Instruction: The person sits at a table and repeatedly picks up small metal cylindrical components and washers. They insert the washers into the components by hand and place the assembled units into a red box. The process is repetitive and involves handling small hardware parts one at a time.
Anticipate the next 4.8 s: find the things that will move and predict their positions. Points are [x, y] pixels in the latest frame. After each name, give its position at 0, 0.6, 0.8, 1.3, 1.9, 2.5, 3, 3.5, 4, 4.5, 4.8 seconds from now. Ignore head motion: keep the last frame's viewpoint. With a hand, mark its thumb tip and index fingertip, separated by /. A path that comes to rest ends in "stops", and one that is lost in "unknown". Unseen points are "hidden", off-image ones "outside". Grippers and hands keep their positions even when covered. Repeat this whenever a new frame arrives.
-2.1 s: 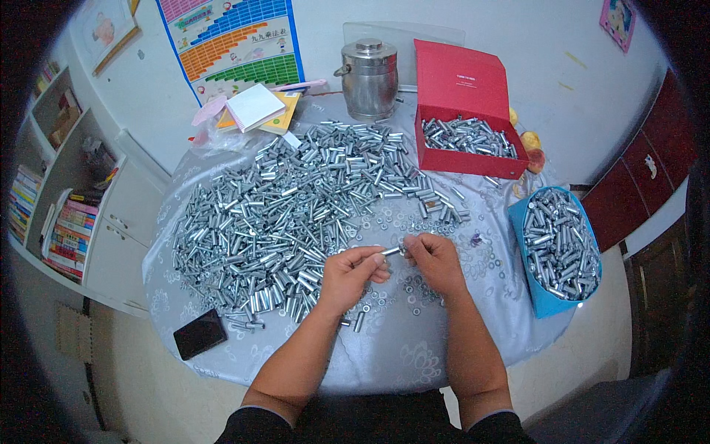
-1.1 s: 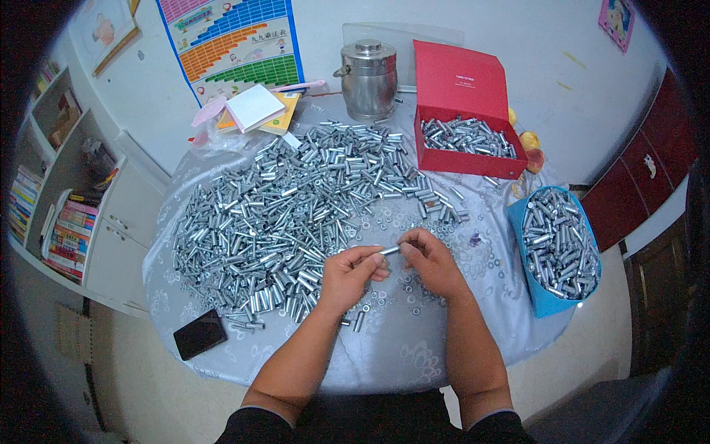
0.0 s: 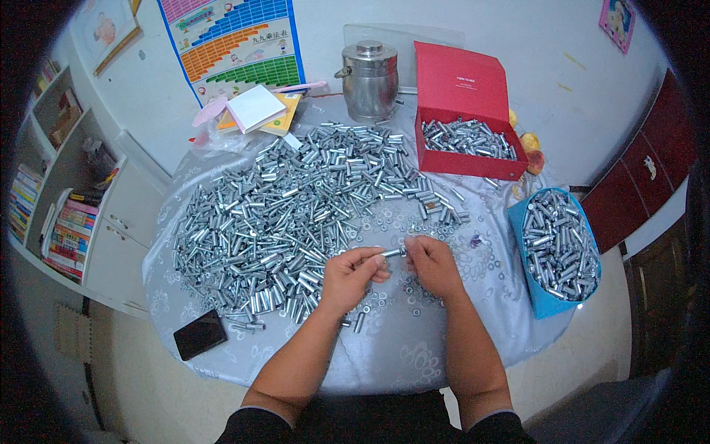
assembled silver expansion bolt: [392, 253] [390, 255] [395, 255] [454, 278] [518, 296] [543, 283] [536, 282] [532, 276] [531, 276] [520, 275] [515, 272]
left hand: [379, 258]/[383, 251] [378, 260]/[381, 249] [387, 262]/[389, 250] [439, 274]/[444, 275] [510, 291]/[513, 283] [517, 278]/[519, 271] [524, 281]/[524, 274] [521, 271]/[516, 265] [510, 278]/[504, 271] [499, 273]/[499, 253] [501, 278]/[499, 267]
right hand: [405, 246]/[406, 255] [404, 246]/[404, 250] [410, 256]/[410, 251] [463, 289]/[468, 278] [522, 308]/[525, 301] [542, 286]/[553, 280] [541, 290]/[553, 283] [539, 290]/[552, 282] [534, 289]/[546, 282] [524, 291]/[536, 283] [526, 291]/[538, 286]

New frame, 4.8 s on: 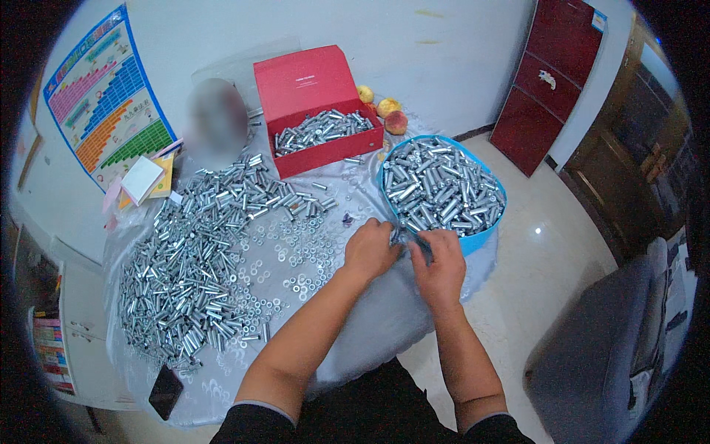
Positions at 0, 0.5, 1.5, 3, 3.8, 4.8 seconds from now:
assembled silver expansion bolt: [395, 233] [382, 207] [384, 208] hidden hidden hidden
threaded steel bolt: hidden hidden hidden [241, 252] [277, 242] [258, 269]
silver metal sleeve: hidden hidden hidden hidden [244, 226] [252, 271]
left hand: [394, 244]/[388, 234] [376, 219]/[371, 212] [390, 210]/[385, 201] [221, 257]/[220, 254] [247, 232]/[248, 227] [242, 275]/[249, 269]
right hand: [415, 246]/[425, 236] [422, 244]/[432, 234] [424, 243]/[432, 234] [247, 257]/[253, 249] [289, 245]/[291, 241] [265, 269]/[263, 266]

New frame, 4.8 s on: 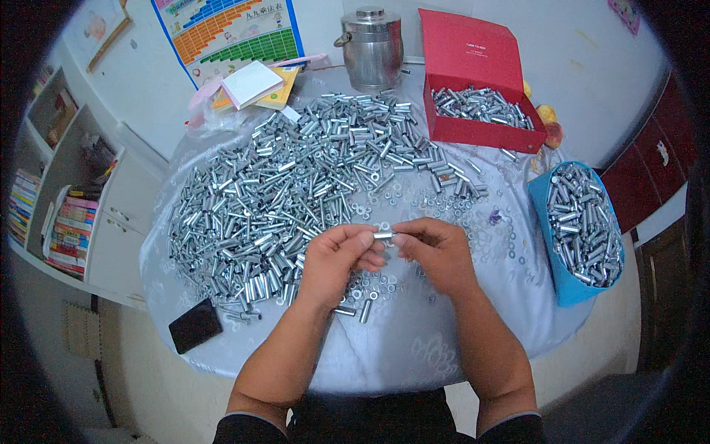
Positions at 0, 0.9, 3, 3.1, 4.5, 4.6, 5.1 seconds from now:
threaded steel bolt: [388, 235] [375, 242] [392, 232] stops
silver metal sleeve: [380, 235] [371, 242] [390, 233] stops
flat metal washer: hidden [388, 239] [401, 225] stops
left hand: [366, 235]/[374, 231] [363, 230]/[373, 225] [377, 242]/[385, 230] [375, 241]/[384, 229] [379, 243]/[389, 234] [379, 243]/[390, 235] [372, 240]/[386, 234]
right hand: [400, 240]/[395, 234] [396, 246]/[399, 237] [410, 223]/[406, 225] [412, 221]/[409, 222] [419, 221]/[417, 223] [418, 221]/[415, 223] [413, 223]/[408, 224]

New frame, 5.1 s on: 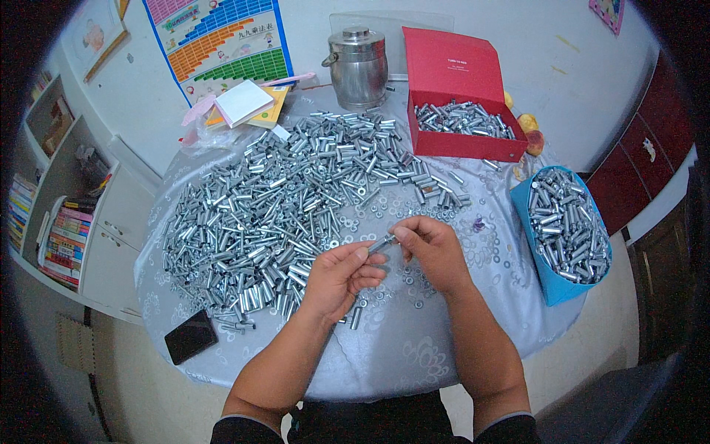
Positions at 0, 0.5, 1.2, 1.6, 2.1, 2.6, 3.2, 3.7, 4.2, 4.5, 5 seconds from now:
small hex nut: hidden [417, 221] [407, 227] [397, 236] [398, 240] [393, 241] [393, 244] [394, 245] [394, 246] [393, 247] [391, 240]
right hand: [398, 232]/[394, 234] [419, 233]/[420, 226] [408, 237]/[409, 228] [400, 242]/[397, 233] [401, 232]/[401, 242] [395, 245]/[395, 242] [395, 244]/[396, 246] [392, 245]/[393, 246] [393, 242]/[395, 246] [392, 247]/[391, 244] [391, 246]/[391, 241]

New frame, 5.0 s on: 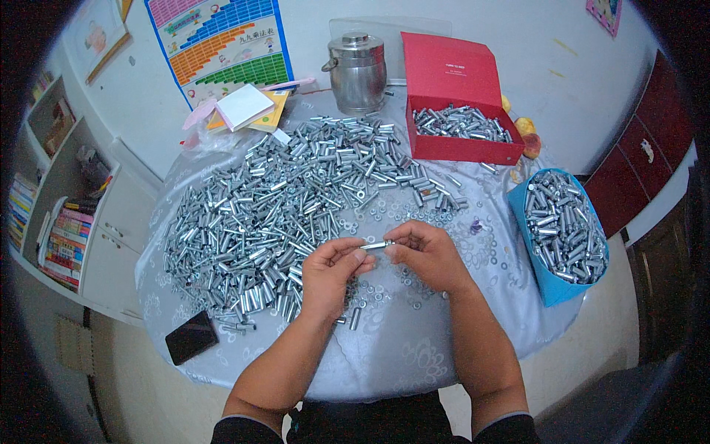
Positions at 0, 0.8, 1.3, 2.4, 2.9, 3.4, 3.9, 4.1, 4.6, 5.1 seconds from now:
threaded steel bolt: [376, 245] [376, 245] [426, 170] hidden hidden hidden hidden hidden hidden hidden
silver metal sleeve: [374, 245] [375, 246] [425, 170] hidden hidden hidden hidden hidden hidden hidden
small hex nut: [389, 242] [388, 241] [437, 173] hidden hidden hidden hidden hidden hidden hidden
bunch of metal sleeves: [434, 196] [434, 196] hidden [418, 185] [409, 218] [416, 262] stops
handful of metal sleeves and bolts: [383, 172] [383, 172] [383, 172] [383, 172] [383, 172] [383, 172] [373, 167] [375, 178] [388, 223] [391, 238]
left hand: [357, 249]/[362, 242] [361, 250]/[365, 240] [411, 165]/[415, 166] [399, 187]/[408, 182] [388, 240]/[395, 233] [369, 233]/[371, 221] [367, 188]/[360, 158] [370, 196]/[367, 169] [388, 251]/[387, 226] [372, 184]/[366, 165]
right hand: [390, 247]/[389, 242] [391, 247]/[389, 239] [442, 172]/[436, 174] [426, 181]/[428, 177] [418, 224]/[422, 217] [409, 222]/[414, 217] [387, 171]/[392, 169] [383, 184]/[387, 181] [403, 236]/[405, 229] [413, 232]/[413, 227]

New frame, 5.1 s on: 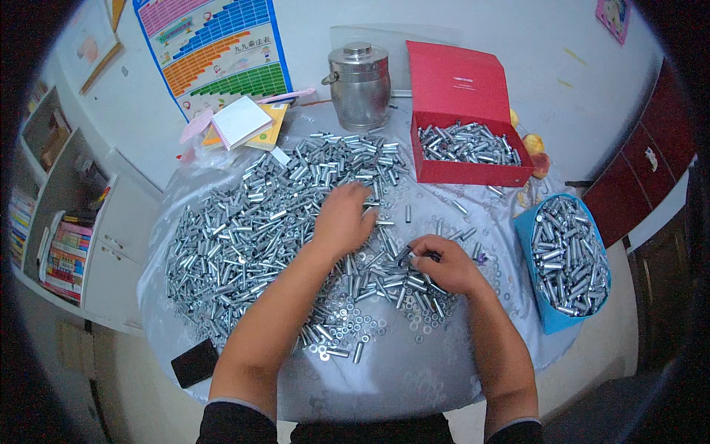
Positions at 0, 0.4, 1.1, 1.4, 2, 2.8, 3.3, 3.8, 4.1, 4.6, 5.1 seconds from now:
bunch of metal sleeves: [416, 293] [416, 293] [416, 293] [416, 310] [410, 318] [412, 314] [412, 319] stops
handful of metal sleeves and bolts: [393, 270] [393, 270] [393, 270] [398, 300] [392, 308] [390, 293] [393, 289] [381, 298] [397, 293] [407, 291] [384, 300]
handful of metal sleeves and bolts: [365, 181] [375, 189] [389, 250] [398, 284] [398, 291] [359, 294] stops
silver metal sleeve: hidden hidden hidden hidden hidden hidden [385, 402] [385, 402] [385, 402] [385, 402] [399, 379]
left hand: [376, 213]/[369, 192] [369, 201]/[359, 180] [380, 261]/[375, 247] [381, 290]/[378, 273] [373, 329]/[377, 292] [388, 374]/[397, 336] [398, 359]/[394, 343] [389, 364]/[389, 356] [398, 330]/[394, 312] [401, 297]/[395, 278] [394, 376]/[395, 364]
right hand: [417, 264]/[416, 257] [392, 207]/[391, 191] [412, 252]/[400, 239] [427, 271]/[415, 260] [421, 297]/[422, 265] [418, 275]/[420, 259] [418, 272]/[420, 262] [419, 274]/[424, 265] [422, 272]/[426, 265] [425, 267]/[427, 262] [423, 271]/[422, 263]

